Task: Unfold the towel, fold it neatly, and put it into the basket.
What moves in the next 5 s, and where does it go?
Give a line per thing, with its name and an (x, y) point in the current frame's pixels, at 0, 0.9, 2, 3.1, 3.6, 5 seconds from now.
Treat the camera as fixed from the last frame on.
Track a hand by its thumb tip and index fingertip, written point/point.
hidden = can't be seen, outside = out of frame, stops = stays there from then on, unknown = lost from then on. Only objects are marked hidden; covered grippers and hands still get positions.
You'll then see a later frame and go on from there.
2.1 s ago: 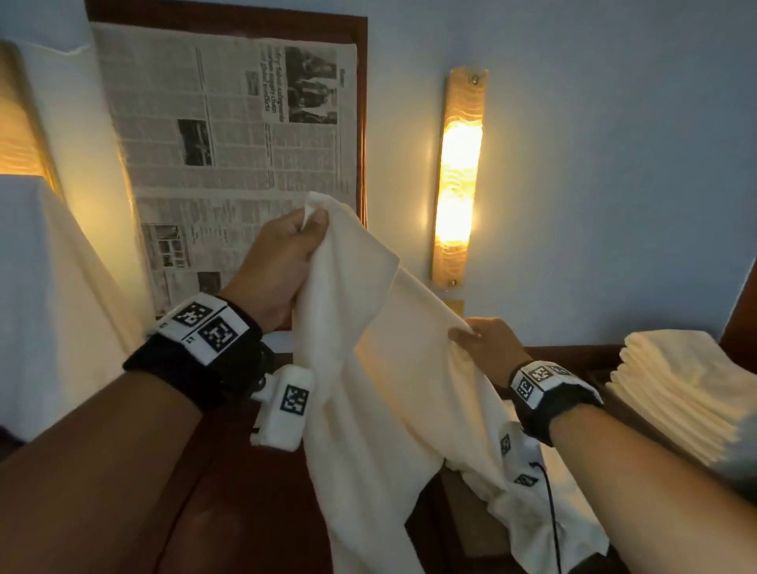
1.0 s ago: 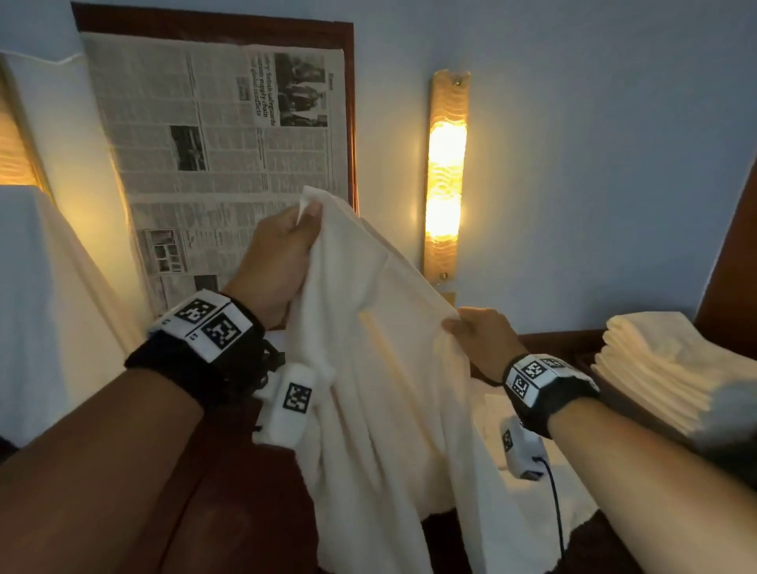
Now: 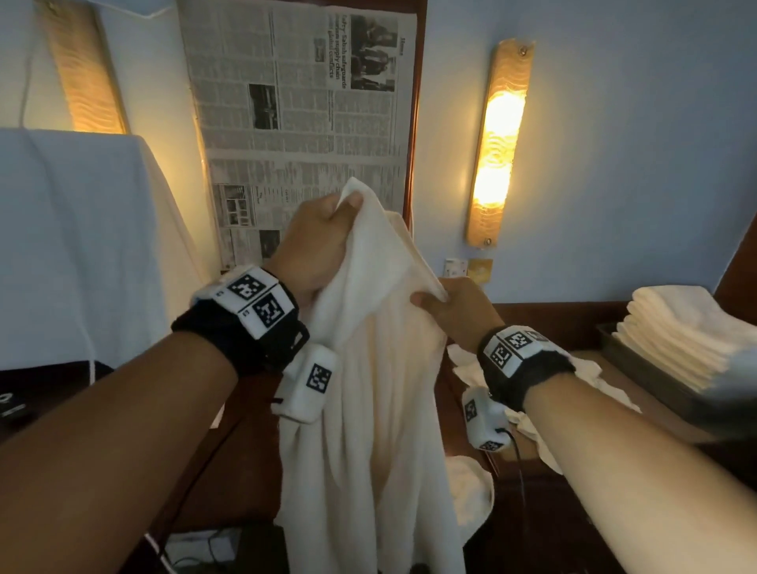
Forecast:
white hotel towel with gold lettering: (373, 402) (372, 405) (365, 395) (375, 301) (403, 217) (488, 274)
left hand: (359, 190)/(363, 228) (347, 213)/(352, 249) (331, 195)/(351, 225) outside/(323, 19) outside (487, 75)/(500, 99)
right hand: (414, 295)/(419, 310) (383, 273)/(396, 284) (397, 269)/(408, 276) outside outside (494, 108)/(485, 111)

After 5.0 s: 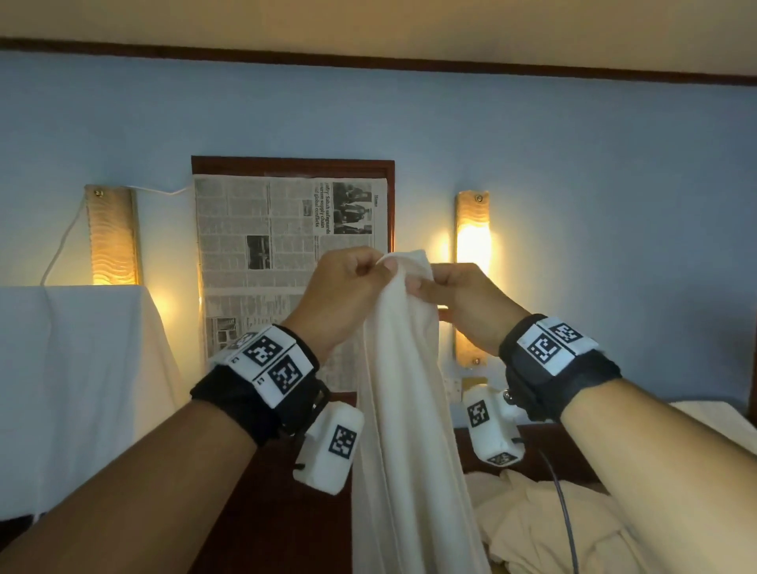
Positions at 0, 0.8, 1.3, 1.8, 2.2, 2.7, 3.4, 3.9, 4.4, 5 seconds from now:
white hotel towel with gold lettering: (412, 444) (414, 510) (392, 513) outside outside outside outside outside (448, 556) (432, 470)
left hand: (391, 260)/(403, 279) (416, 278)/(427, 284) unknown
right hand: (405, 282)/(399, 283) (438, 328)/(428, 321) (528, 562)/outside (567, 549)/(567, 561) (496, 436)/(491, 436) (440, 457)/(436, 455) outside (569, 569)/(555, 540) (453, 354)/(444, 354) (437, 292)/(430, 290)

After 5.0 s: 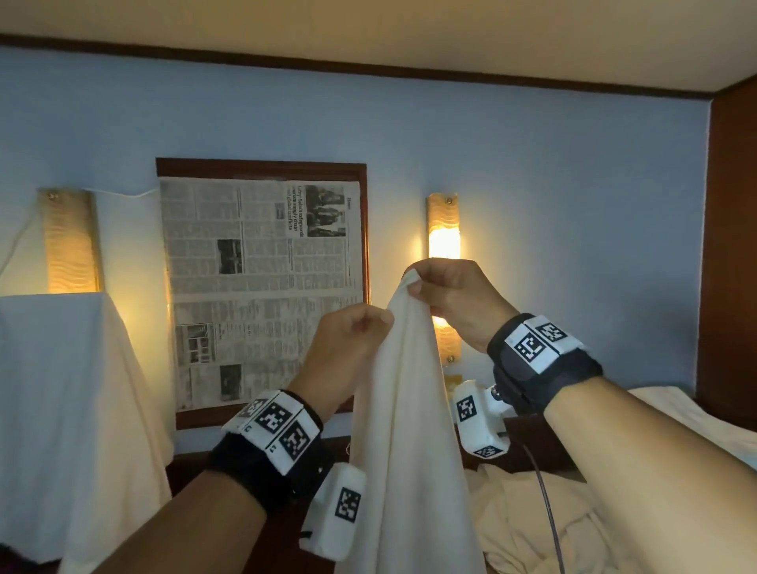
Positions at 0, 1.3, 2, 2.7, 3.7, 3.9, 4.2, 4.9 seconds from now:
white hotel towel with gold lettering: (408, 456) (306, 555) (244, 558) outside outside outside outside outside
left hand: (391, 313)/(401, 326) (302, 393)/(298, 405) (57, 541)/outside outside unknown
right hand: (409, 287)/(402, 285) (330, 398)/(314, 403) (332, 359)/(319, 357) (495, 569)/(484, 549) (510, 516)/(509, 506) unknown

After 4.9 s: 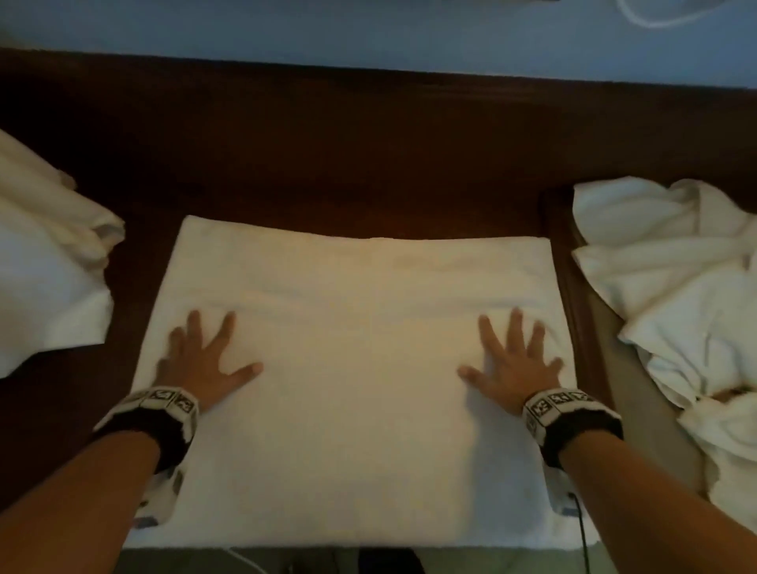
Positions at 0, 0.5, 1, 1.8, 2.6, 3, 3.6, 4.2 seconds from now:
white hotel towel with gold lettering: (361, 391) (350, 361) (339, 379) (356, 315) (344, 361) (346, 376) (336, 422) (343, 361)
left hand: (259, 365)/(229, 314) (267, 281)/(234, 238) (258, 441)/(228, 372) (285, 298)/(255, 253) (193, 566)/(214, 494) outside/(212, 500) (149, 564)/(166, 563) (172, 389)/(194, 390)
right hand: (460, 369)/(482, 320) (449, 281)/(471, 237) (453, 456)/(486, 386) (453, 314)/(484, 261) (485, 550)/(471, 484) (522, 527)/(505, 474) (562, 567)/(541, 557) (529, 379)/(515, 376)

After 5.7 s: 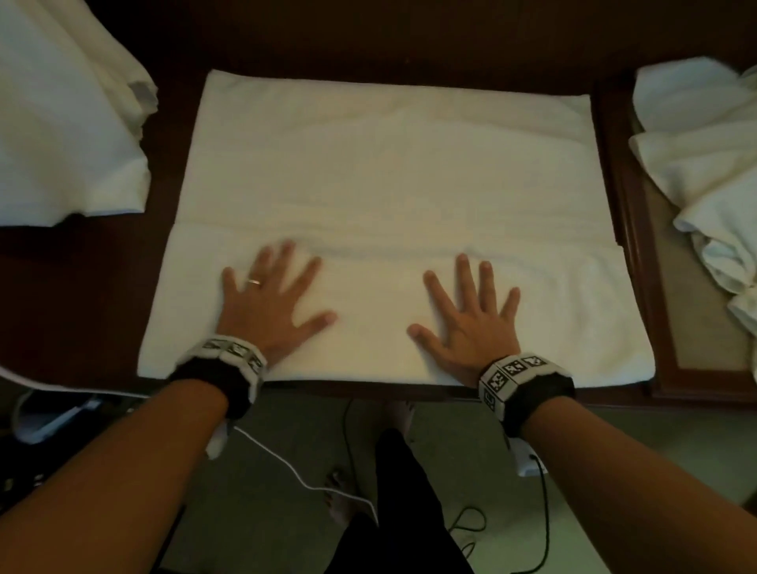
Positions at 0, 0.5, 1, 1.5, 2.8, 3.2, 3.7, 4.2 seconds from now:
white hotel towel with gold lettering: (399, 234) (383, 233) (385, 247) (381, 265) (395, 246) (382, 284) (382, 289) (378, 268)
left hand: (328, 313)/(313, 258) (360, 322)/(342, 264) (329, 329)/(305, 268) (295, 267)/(281, 235) (284, 155)/(266, 139) (267, 341)/(251, 322) (318, 360)/(340, 311) (320, 343)/(335, 298)
right hand: (413, 325)/(432, 272) (516, 309)/(540, 266) (479, 318)/(495, 271) (501, 263)/(505, 239) (553, 146)/(563, 141) (578, 343)/(583, 321) (548, 350)/(517, 305) (542, 352)/(512, 293)

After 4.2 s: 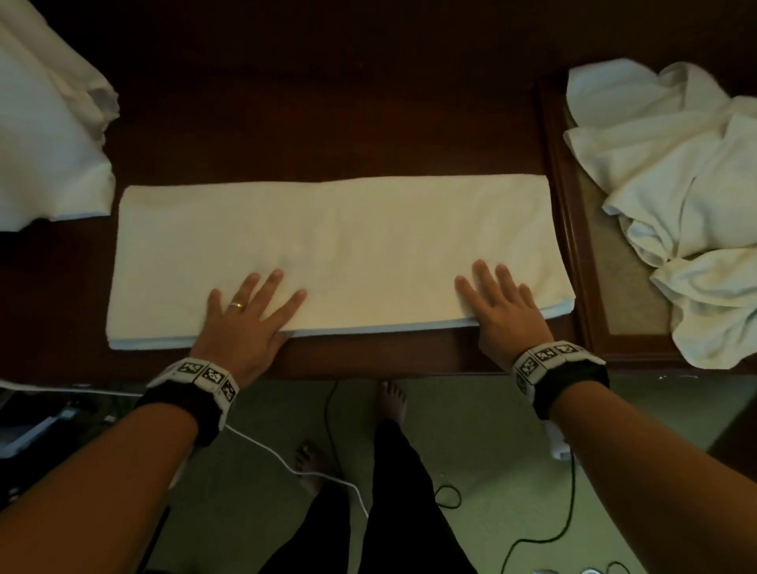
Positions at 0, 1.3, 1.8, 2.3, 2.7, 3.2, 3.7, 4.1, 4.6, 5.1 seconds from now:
white hotel towel with gold lettering: (338, 258) (328, 265) (315, 265) (317, 266) (336, 261) (461, 200) (410, 240) (427, 227) (419, 238) (409, 251)
left hand: (288, 331)/(299, 288) (230, 321)/(212, 275) (257, 288)/(237, 238) (367, 292)/(339, 246) (383, 289)/(349, 242) (371, 291)/(355, 259) (248, 276)/(250, 265) (382, 303)/(399, 245) (304, 268)/(322, 245) (299, 303)/(295, 282)
right hand: (491, 328)/(462, 276) (345, 331)/(353, 289) (361, 291)/(367, 249) (518, 259)/(549, 241) (520, 255)/(526, 245) (620, 57)/(630, 26) (365, 306)/(361, 276) (420, 293)/(411, 260) (437, 334)/(423, 312) (388, 358)/(397, 339)

